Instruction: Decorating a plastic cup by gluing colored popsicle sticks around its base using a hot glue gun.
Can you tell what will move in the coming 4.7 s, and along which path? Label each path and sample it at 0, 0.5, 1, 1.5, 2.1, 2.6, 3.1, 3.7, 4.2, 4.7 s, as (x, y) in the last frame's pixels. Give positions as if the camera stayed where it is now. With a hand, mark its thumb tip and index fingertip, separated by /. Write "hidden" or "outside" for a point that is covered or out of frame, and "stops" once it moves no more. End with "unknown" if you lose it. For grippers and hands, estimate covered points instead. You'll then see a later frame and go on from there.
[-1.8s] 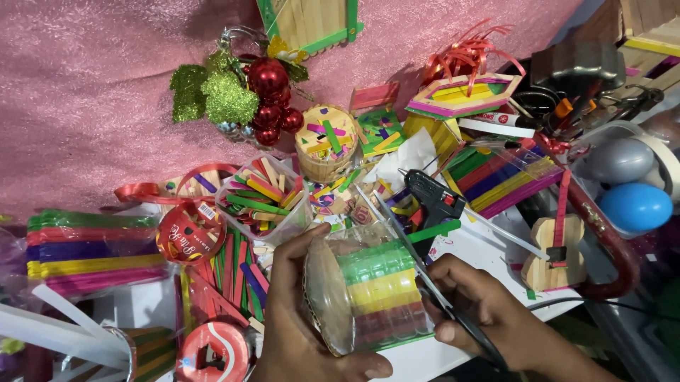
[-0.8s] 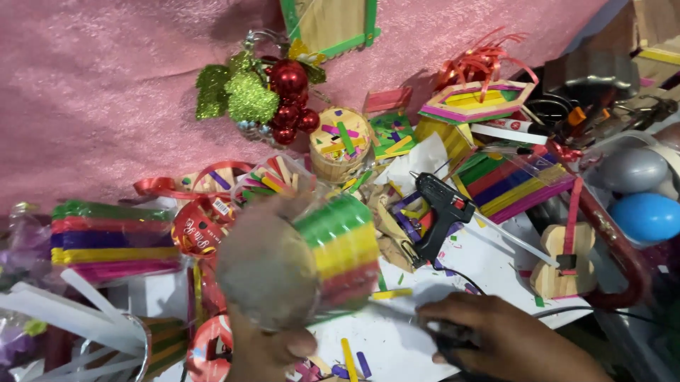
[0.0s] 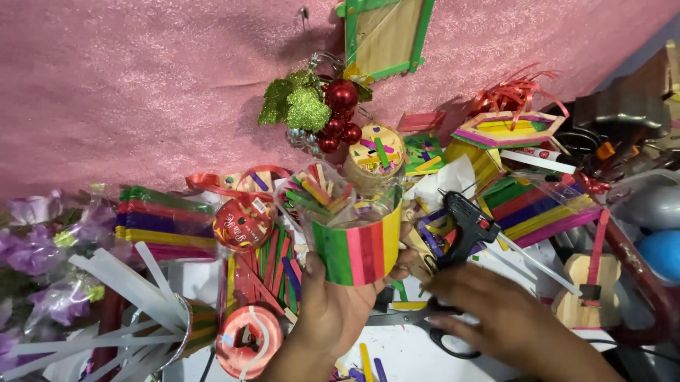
plastic cup with colored sticks: (356, 233) (385, 253) (407, 265) (394, 289) stops
clear plastic tub of stick pieces: (313, 195) (313, 195) (313, 195) (311, 201) (336, 219) (336, 222) (338, 222) (335, 223) (335, 224) (341, 222)
left hand: (312, 259)/(379, 216) (324, 255)/(416, 232) (371, 269)/(379, 248) (324, 230)/(251, 181) (343, 260)/(300, 193) (342, 263)/(307, 200) (344, 266)/(300, 197) (339, 263)/(298, 197) (344, 266)/(298, 197) (346, 266)/(294, 196)
right hand: (433, 323)/(425, 288) (422, 294)/(428, 199) (427, 319)/(427, 252) (404, 294)/(389, 251) (335, 214)/(345, 209) (331, 216)/(325, 218) (339, 216)/(344, 212) (337, 227)/(330, 227) (331, 221)/(328, 217) (336, 200)/(325, 201)

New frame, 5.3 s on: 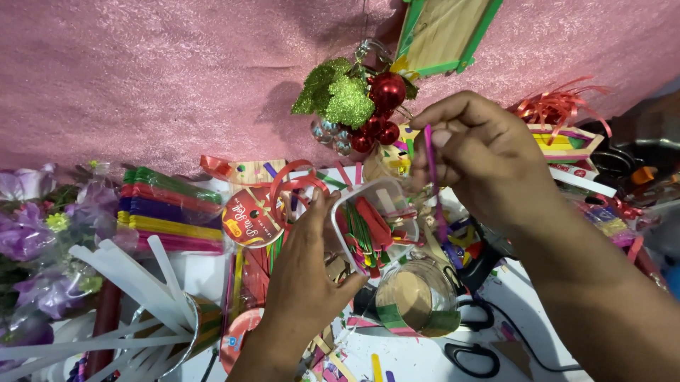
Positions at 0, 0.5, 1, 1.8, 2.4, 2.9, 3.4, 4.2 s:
clear plastic tub of stick pieces: (372, 225) (361, 220) (360, 220) (349, 212) (336, 203) (342, 205) stops
pair of magenta popsicle sticks: (435, 180) hidden hidden hidden (505, 177) (549, 243) (501, 259) (449, 268)
pink popsicle stick: hidden hidden hidden hidden (407, 218) (463, 284) (428, 226) (440, 255)
left hand: (368, 275)/(319, 193) (367, 269)/(309, 189) (366, 272)/(313, 195) (363, 263)/(305, 190) (371, 261)/(286, 183) (438, 309)/(446, 301) (429, 260)/(442, 246) (434, 270)/(462, 286)
right hand: (433, 137)/(419, 131) (393, 257)/(402, 258) (377, 249)/(380, 251) (362, 261)/(376, 252) (472, 191)/(481, 201) (511, 254)/(510, 260) (529, 193)/(496, 197) (453, 229)/(437, 209)

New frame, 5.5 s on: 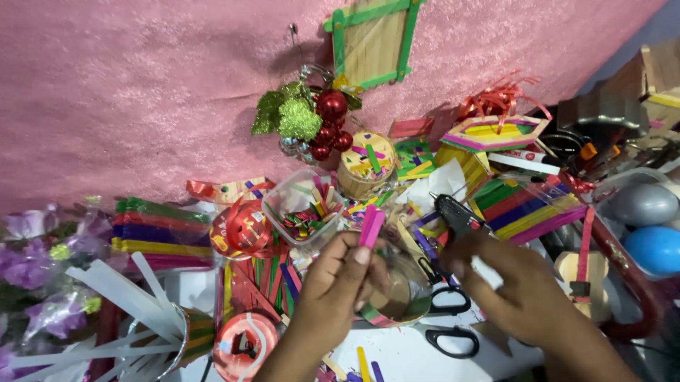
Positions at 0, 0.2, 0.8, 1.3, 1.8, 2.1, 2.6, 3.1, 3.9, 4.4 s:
black-handled scissors: (439, 322) (439, 322) (441, 336) (510, 331) (448, 291) (444, 290) stops
pair of magenta popsicle sticks: (368, 226) (353, 223) (347, 230) (346, 251) (366, 270) (366, 267) (365, 264) (363, 260) (400, 283) (402, 279)
pink popsicle stick: (376, 228) (363, 227) (366, 232) (381, 246) (402, 266) (400, 264) (399, 264) (399, 262) (389, 256) (374, 264)
left hand: (367, 251)/(384, 250) (353, 246)/(367, 245) (355, 249)/(361, 256) (363, 259)/(350, 273) (384, 278)/(363, 299) (384, 276)/(353, 301) (384, 277)/(366, 295) (381, 274)/(382, 274) (380, 271)/(379, 275) (386, 274)/(379, 271)
right hand: (461, 266)/(447, 265) (452, 324)/(448, 301) (461, 363)/(433, 318) outside/(496, 332) (470, 338)/(431, 304) (460, 335)/(428, 297) (454, 330)/(424, 295) (443, 324)/(425, 293) (458, 339)/(434, 297) (455, 339)/(435, 303)

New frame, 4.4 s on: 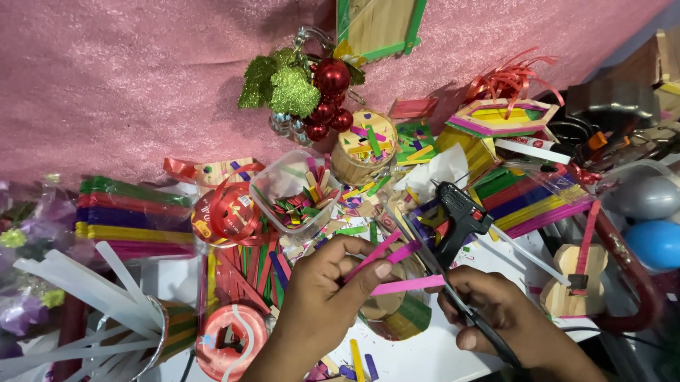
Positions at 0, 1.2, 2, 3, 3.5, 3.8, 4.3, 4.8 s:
black-handled scissors: (444, 282) (443, 284) (448, 283) (484, 304) (440, 352) (443, 339) (443, 324) (443, 324)
pair of magenta popsicle sticks: (404, 272) (404, 276) (408, 300) (389, 267) (343, 214) (354, 189) (422, 207) (406, 232)
pink popsicle stick: (374, 255) (377, 256) (403, 265) (378, 239) (326, 206) (341, 192) (400, 205) (378, 208)
left hand: (387, 266)/(379, 263) (388, 269)/(383, 272) (394, 277)/(391, 294) (365, 256)/(370, 280) (324, 225)/(329, 248) (339, 211)/(347, 199) (399, 230)/(412, 227) (373, 227)/(394, 223)
right hand: (460, 336)/(436, 296) (458, 332)/(440, 306) (477, 349)/(441, 298) (505, 370)/(471, 319) (506, 374)/(439, 348) (462, 365)/(440, 337) (477, 272)/(469, 245) (425, 214)/(423, 213)

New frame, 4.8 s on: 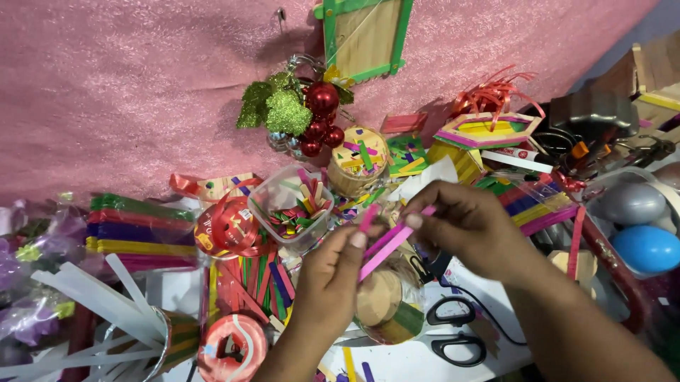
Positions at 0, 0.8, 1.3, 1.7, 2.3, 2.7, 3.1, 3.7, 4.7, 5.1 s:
pair of magenta popsicle sticks: (391, 242) (349, 150) (357, 150) stops
pink popsicle stick: (367, 220) (314, 231) (318, 229) (337, 231) (360, 217) (364, 210) (370, 205) (369, 203) (374, 205) (374, 206)
black hot glue gun: (436, 255) (436, 255) (436, 255) (453, 227) (470, 228) (460, 223) (437, 204) (428, 211) (434, 203) (439, 197)
left hand: (361, 238)/(383, 234) (316, 251)/(339, 244) (321, 249)/(344, 234) (342, 252)/(361, 241) (361, 245)/(372, 224) (365, 240)/(378, 226) (367, 243)/(377, 250) (362, 241)/(369, 236) stops
right hand: (409, 224)/(407, 224) (380, 129)/(383, 133) (409, 150)/(423, 146) (449, 255)/(467, 284) (460, 267)/(459, 249) (471, 260)/(458, 229) (453, 228)/(457, 232) (446, 239)/(465, 247) (451, 233)/(447, 224) (452, 226)/(450, 219)

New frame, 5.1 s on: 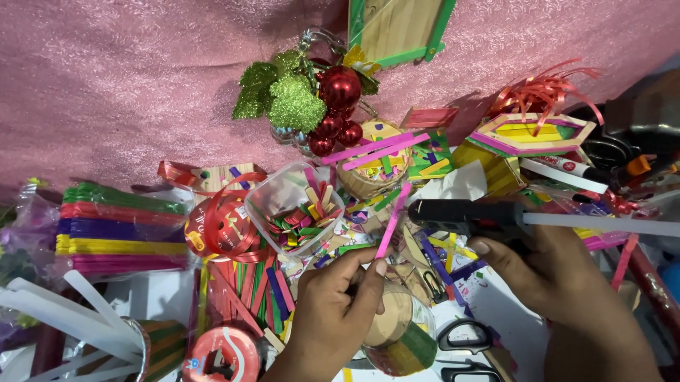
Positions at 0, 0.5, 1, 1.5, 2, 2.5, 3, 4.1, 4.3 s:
pink popsicle stick: (393, 221) (395, 224) (397, 224) (385, 212) (385, 212) (388, 214) (389, 215) (366, 201) (375, 206)
black hot glue gun: (471, 215) (480, 207) (490, 199) (474, 235) (459, 241) (456, 241) (454, 241) (501, 252) (475, 268)
left hand: (380, 268)/(387, 256) (383, 270)/(389, 258) (384, 269)/(390, 259) (373, 260)/(379, 253) (372, 260)/(380, 260) (374, 261)/(379, 265) (375, 261)/(381, 261) (363, 259)/(376, 249) (389, 279)/(404, 238)
right hand: (481, 247)/(477, 236) (485, 239)/(484, 225) (493, 229)/(500, 229) (473, 261)/(469, 246) (462, 261)/(465, 287) (463, 266)/(442, 264) (456, 266)/(450, 259) (505, 275)/(467, 267) (484, 287)/(438, 259)

